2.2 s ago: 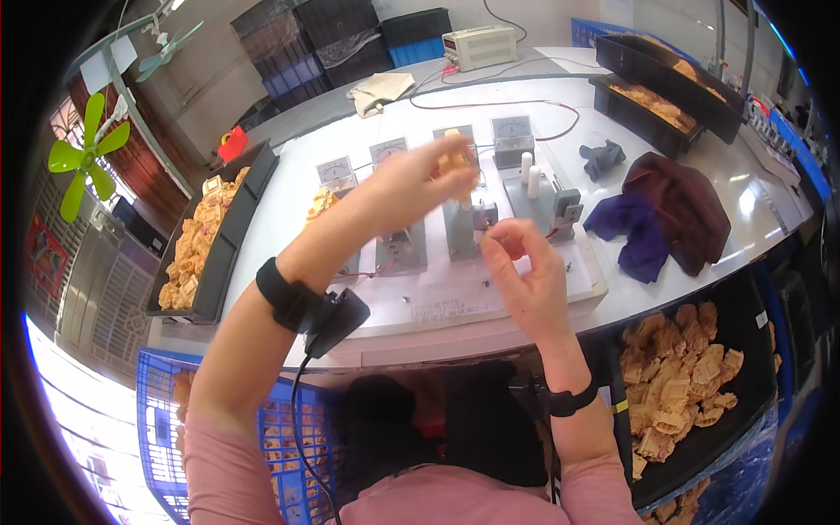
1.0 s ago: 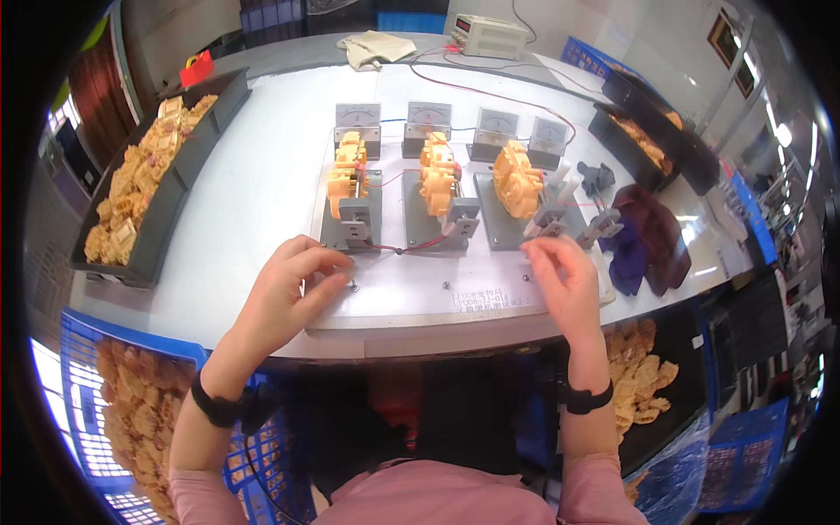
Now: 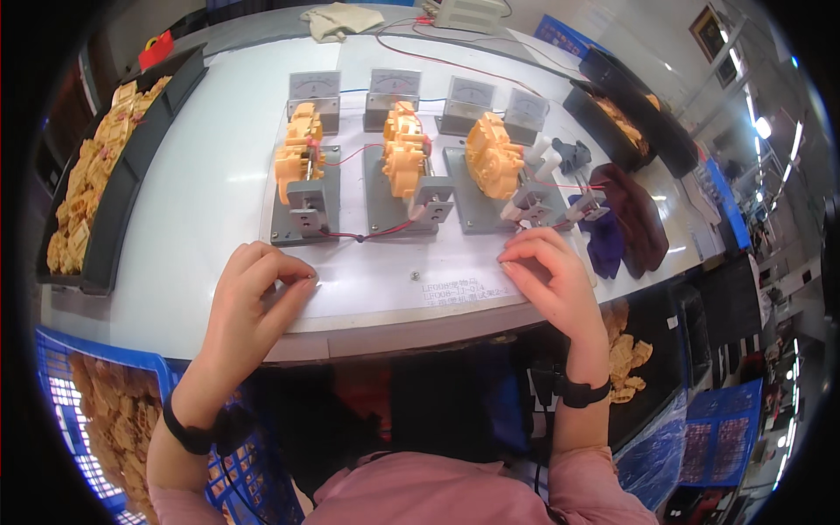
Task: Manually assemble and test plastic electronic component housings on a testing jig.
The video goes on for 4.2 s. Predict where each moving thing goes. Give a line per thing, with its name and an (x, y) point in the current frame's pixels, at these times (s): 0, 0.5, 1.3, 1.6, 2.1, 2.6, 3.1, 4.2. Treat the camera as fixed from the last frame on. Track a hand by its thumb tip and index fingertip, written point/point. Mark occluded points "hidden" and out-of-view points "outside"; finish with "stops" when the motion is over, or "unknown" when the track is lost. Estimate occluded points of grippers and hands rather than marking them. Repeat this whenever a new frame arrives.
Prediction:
left hand: (305, 287)/(302, 280) (293, 286)/(292, 280) (297, 271)/(297, 261) (303, 256)/(301, 243) (305, 263)/(303, 247) (291, 278)/(284, 258) (279, 289)/(272, 266) (463, 145)/(485, 135)
right hand: (512, 268)/(511, 258) (507, 268)/(509, 261) (514, 228)/(536, 192) (506, 219)/(526, 181) (493, 245)/(495, 236) (514, 244)/(516, 238) (497, 265)/(500, 259) (479, 221)/(495, 196)

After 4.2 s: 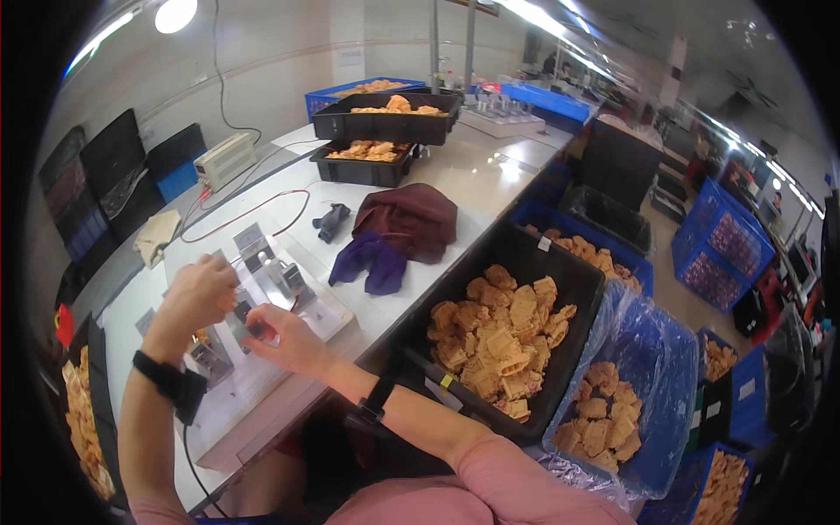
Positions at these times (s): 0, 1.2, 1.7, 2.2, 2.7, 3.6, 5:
left hand: (220, 303)/(225, 288) (308, 401)/(309, 373) (295, 399)/(302, 375) (214, 431)/(211, 427) (212, 431)/(210, 431) (209, 433)/(210, 434) (201, 450)/(200, 447)
right hand: (250, 340)/(251, 318) (721, 511)/(715, 514) (679, 367)/(676, 362) (331, 365)/(325, 362) (248, 376)/(244, 367) (242, 373)/(238, 365) (248, 385)/(248, 381)

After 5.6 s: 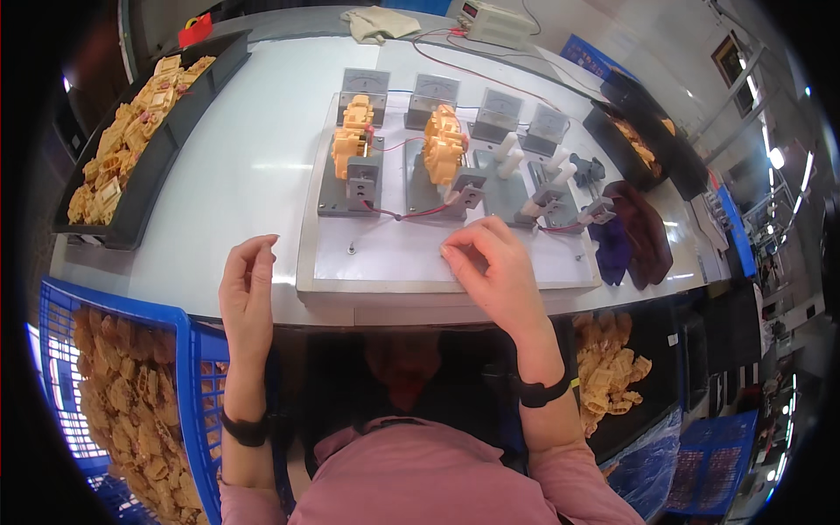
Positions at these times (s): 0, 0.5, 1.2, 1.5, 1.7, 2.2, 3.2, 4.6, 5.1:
left hand: (275, 255)/(280, 243) (320, 245)/(316, 242) (313, 236)/(310, 236) (311, 228)/(309, 224) (322, 228)/(305, 217) (317, 219)/(303, 206) (323, 225)/(305, 213) (296, 215)/(294, 207) (294, 215)/(295, 206)
right hand: (452, 252)/(456, 247) (430, 252)/(438, 247) (428, 248)/(437, 246) (419, 243)/(426, 243) (406, 234)/(412, 235) (400, 224)/(404, 225) (404, 232)/(411, 232) (412, 239)/(418, 236) (416, 239)/(424, 238)

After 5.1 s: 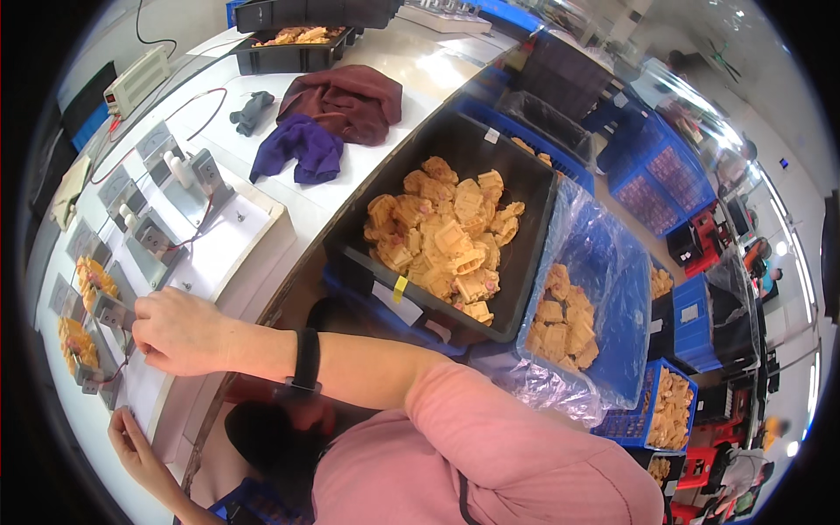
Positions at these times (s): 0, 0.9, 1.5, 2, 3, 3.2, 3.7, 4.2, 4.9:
left hand: (123, 420)/(122, 410) (131, 420)/(132, 415) (132, 417)/(135, 416) (139, 413)/(139, 412) (138, 416)/(136, 413) (138, 415)/(137, 414) (133, 430)/(135, 427) (131, 421)/(133, 418) (131, 422)/(133, 418)
right hand: (153, 359)/(155, 352) (157, 359)/(160, 351) (158, 358)/(160, 349) (162, 345)/(162, 341) (162, 344)/(160, 338) (161, 346)/(161, 340) (152, 356)/(154, 350) (157, 359)/(157, 349) (159, 362)/(157, 352)

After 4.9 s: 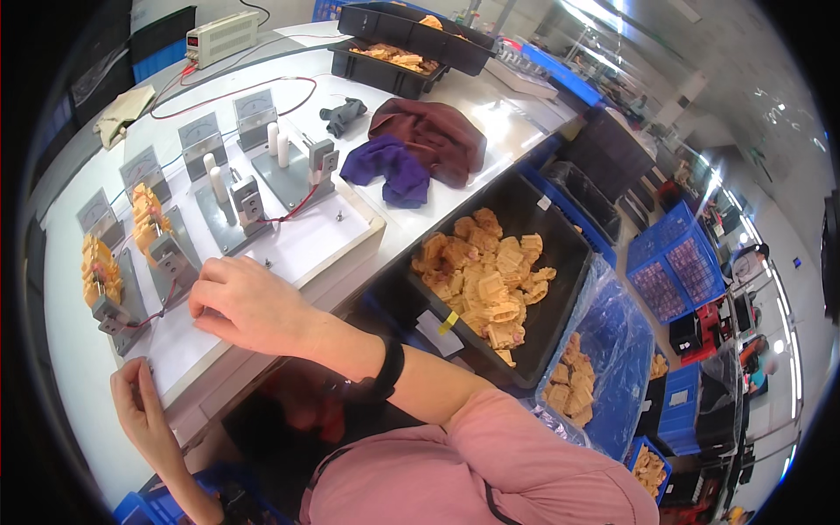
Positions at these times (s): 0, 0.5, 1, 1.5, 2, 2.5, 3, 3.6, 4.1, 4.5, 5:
left hand: (138, 371)/(140, 366) (139, 372)/(140, 367) (156, 373)/(153, 368) (160, 375)/(156, 371) (144, 382)/(143, 376) (144, 377)/(145, 374) (144, 376)/(146, 373) (161, 373)/(158, 371) stops
right hand: (204, 324)/(206, 313) (198, 319)/(200, 301) (218, 297)/(219, 291) (219, 293)/(222, 289) (201, 309)/(204, 301) (202, 306)/(208, 299) (205, 309)/(208, 300) (237, 301)/(224, 294) (225, 292)/(215, 284) (222, 295)/(216, 286) (224, 299)/(218, 292)

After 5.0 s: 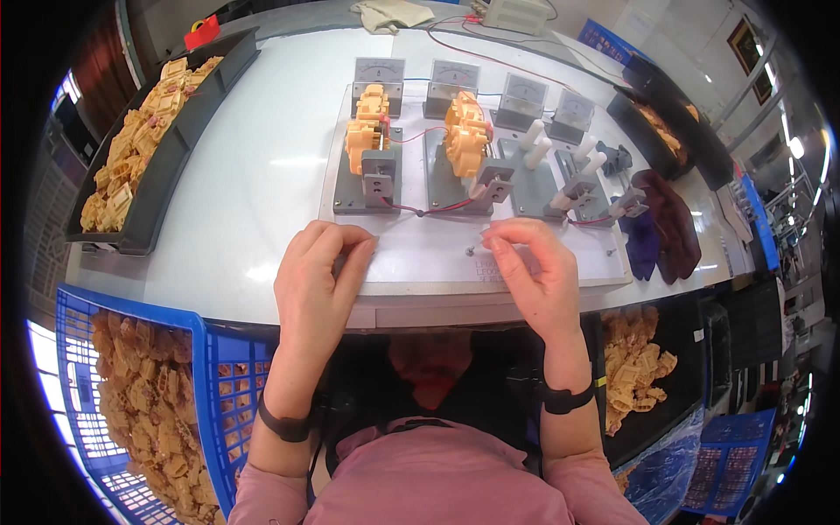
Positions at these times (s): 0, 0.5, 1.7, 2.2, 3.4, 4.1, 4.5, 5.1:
left hand: (367, 247)/(358, 246) (345, 238)/(342, 238) (350, 220)/(345, 217) (345, 209)/(342, 208) (333, 237)/(332, 236) (333, 243)/(333, 243) (337, 238)/(336, 237) (363, 253)/(362, 247)
right hand: (496, 246)/(495, 236) (480, 246)/(480, 235) (470, 228)/(475, 220) (468, 220)/(468, 212) (471, 240)/(472, 233) (469, 249)/(474, 243) (472, 244)/(475, 237) (487, 248)/(481, 242)

